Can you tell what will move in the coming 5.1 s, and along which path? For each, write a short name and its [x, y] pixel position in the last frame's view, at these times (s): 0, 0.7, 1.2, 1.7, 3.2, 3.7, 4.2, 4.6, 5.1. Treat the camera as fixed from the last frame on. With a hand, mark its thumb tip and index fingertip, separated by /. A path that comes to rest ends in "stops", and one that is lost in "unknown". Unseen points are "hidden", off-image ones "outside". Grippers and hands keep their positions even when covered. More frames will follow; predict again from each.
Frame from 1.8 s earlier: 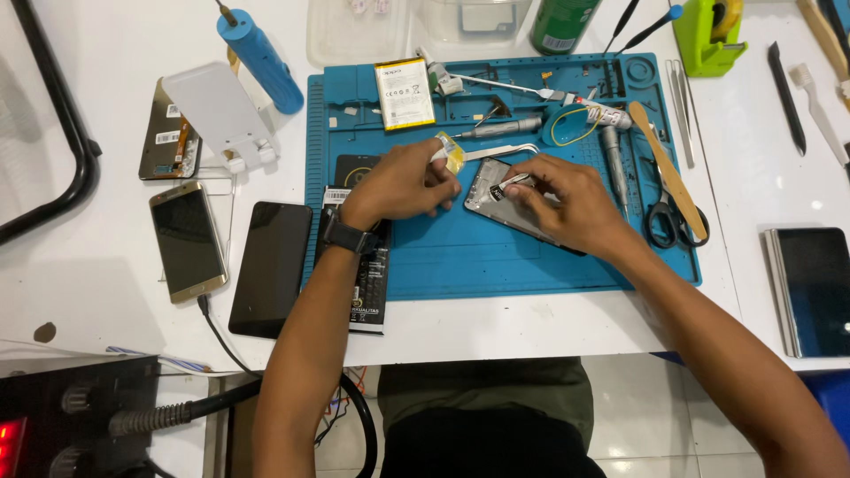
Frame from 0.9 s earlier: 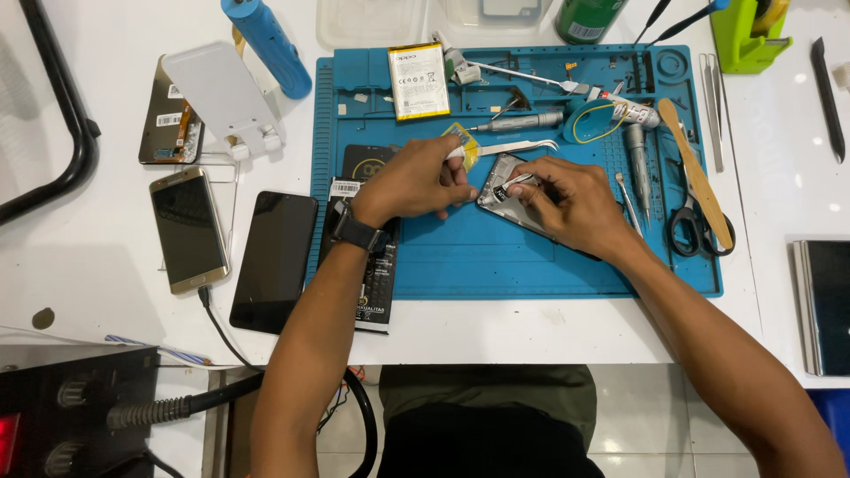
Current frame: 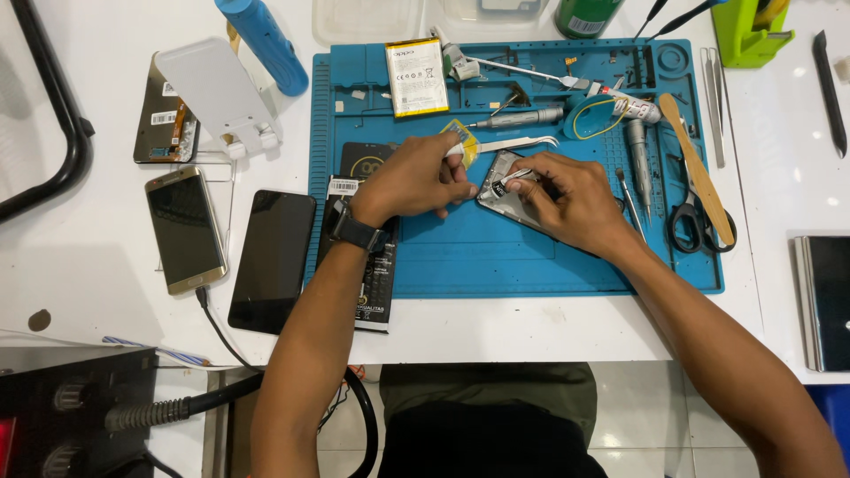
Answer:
small glue tube with black label: [514, 178] [515, 176] [516, 175] [519, 173] [523, 169] [526, 166] [528, 164] stops
right hand: [514, 186]/[508, 180] [514, 183]/[508, 179] [516, 181]/[511, 177] [517, 178]/[511, 175] [522, 173]/[518, 173] [526, 170]/[520, 169] [527, 169]/[520, 167] stops

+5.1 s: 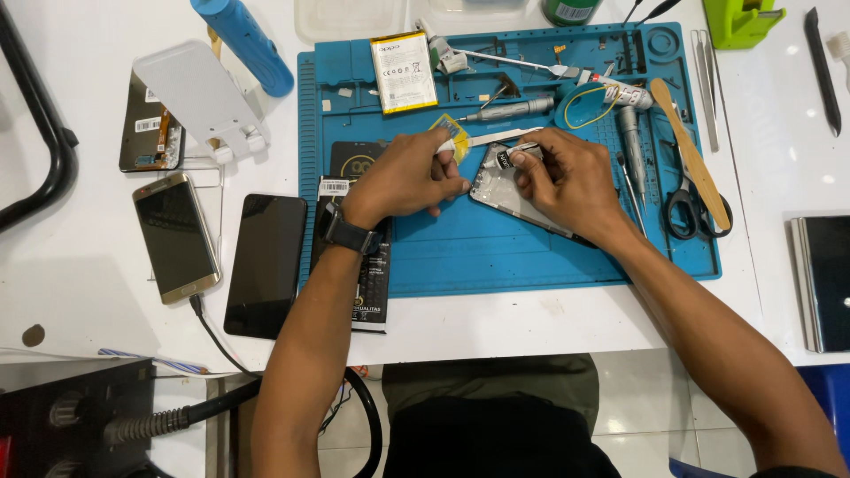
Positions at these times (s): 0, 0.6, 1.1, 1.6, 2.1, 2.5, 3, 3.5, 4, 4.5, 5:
right hand: [520, 156]/[515, 156] [522, 156]/[518, 155] [526, 152]/[520, 152] [527, 151]/[520, 149] [529, 146]/[522, 144] [529, 145]/[525, 142] [533, 145]/[529, 143] stops

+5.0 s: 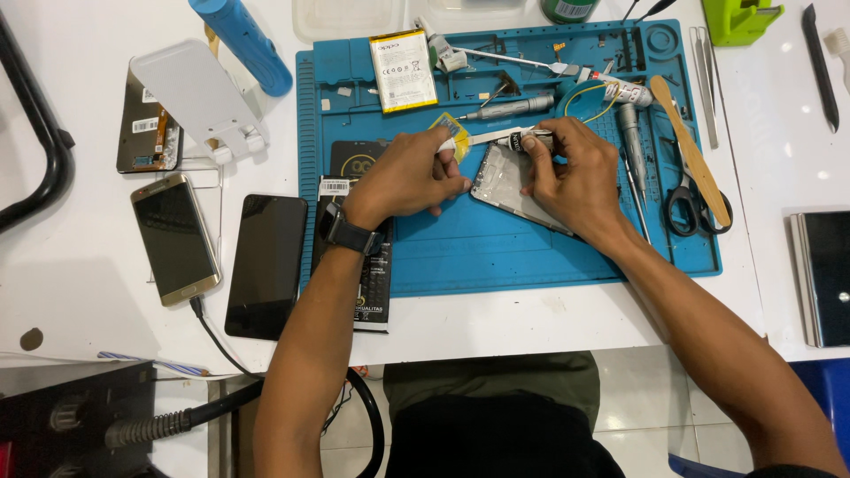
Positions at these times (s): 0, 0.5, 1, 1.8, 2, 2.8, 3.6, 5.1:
small glue tube with black label: [533, 138] [553, 125] [542, 139] [531, 142] [531, 143] [587, 119] [584, 131] [653, 110]
silver phone frame with black rim: [533, 194] [533, 194] [533, 194] [533, 194] [533, 194] [533, 194] [533, 194] [507, 172]
small white glue cap: [448, 145] [447, 145] [450, 147] [450, 146] [449, 146] [462, 173] [430, 119] [455, 125]
flat yellow and silver pry card: [450, 135] [449, 136] [447, 137] [448, 136] [448, 136] [463, 169] hidden [384, 94]
left hand: [466, 193]/[456, 180] [465, 193]/[455, 180] [464, 192]/[455, 181] [464, 193]/[458, 183] [464, 191]/[457, 182] [475, 206]/[460, 196] [438, 120]/[439, 138] [479, 163]/[462, 159]
right hand: [532, 142]/[535, 140] [554, 131]/[556, 128] [540, 147]/[547, 145] [526, 150]/[532, 147] [527, 150]/[533, 148] [579, 130]/[582, 129] [573, 139]/[576, 139] [650, 121]/[644, 114]

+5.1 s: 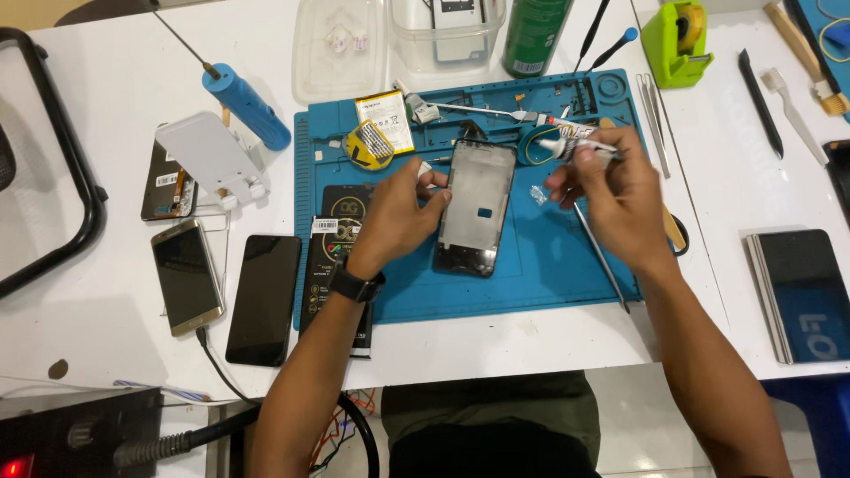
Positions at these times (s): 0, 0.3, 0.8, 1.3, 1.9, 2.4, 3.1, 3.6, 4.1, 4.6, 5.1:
small glue tube with black label: [587, 150] [586, 156] [520, 215] [453, 233] [451, 236] [449, 237] [448, 235] [448, 233] [449, 230] stops
silver phone frame with black rim: [475, 207] [474, 222] [490, 235] [481, 234] stops
small white glue cap: [424, 170] [451, 163] [476, 158] [399, 181] [391, 182] stops
left hand: [447, 201]/[431, 198] [459, 199]/[454, 190] [486, 196]/[475, 187] [420, 228]/[403, 211] [412, 223]/[393, 207] stops
right hand: [584, 160]/[582, 154] [586, 162]/[585, 157] [513, 218]/[508, 212] [456, 237]/[445, 231] [454, 239]/[444, 238] [452, 240]/[444, 240] [451, 240]/[443, 239] [451, 237]/[443, 233] [452, 234]/[441, 229] stops

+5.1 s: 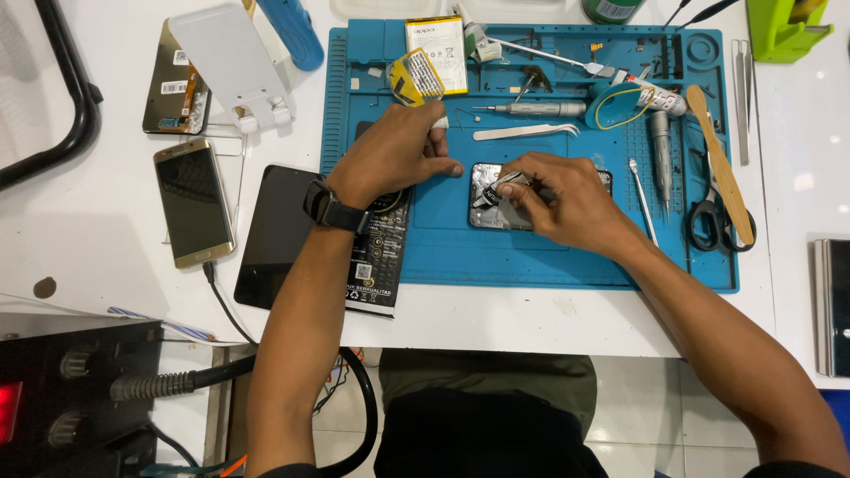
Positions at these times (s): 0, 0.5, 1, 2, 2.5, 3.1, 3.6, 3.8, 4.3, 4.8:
small glue tube with black label: [503, 185] [505, 181] [516, 158] stops
right hand: [507, 190]/[495, 186] [505, 185]/[498, 181] [514, 167]/[512, 162] [514, 161]/[511, 157] stops

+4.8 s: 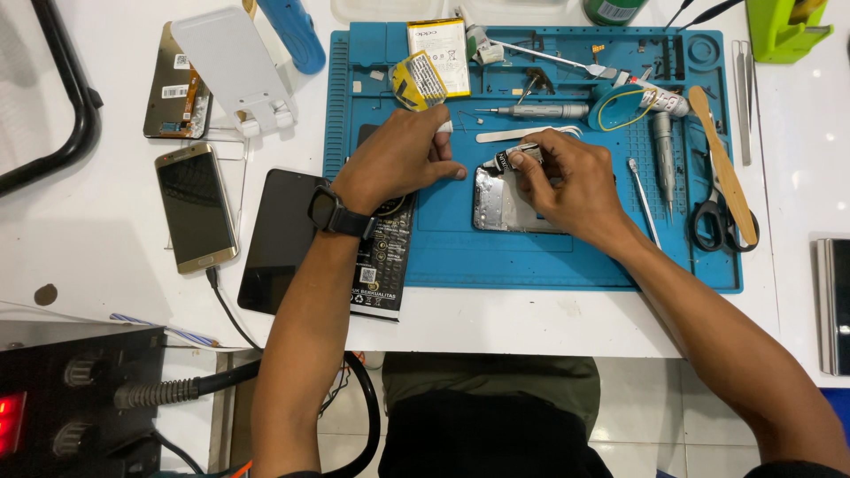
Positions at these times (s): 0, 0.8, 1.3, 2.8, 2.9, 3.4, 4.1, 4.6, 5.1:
small glue tube with black label: [521, 155] [664, 121] [647, 107] [524, 211] stops
small white glue cap: [445, 127] [460, 134] [464, 149] stops
left hand: [464, 182]/[445, 157] [469, 182]/[451, 166] [471, 210]/[466, 180] [480, 211]/[464, 190] stops
right hand: [519, 159]/[518, 158] [663, 125]/[658, 136] [653, 113]/[637, 117] [521, 216]/[523, 215] [520, 215]/[522, 216] [518, 214]/[520, 214] [518, 213]/[520, 215] [521, 211]/[523, 213] [524, 209]/[526, 211]

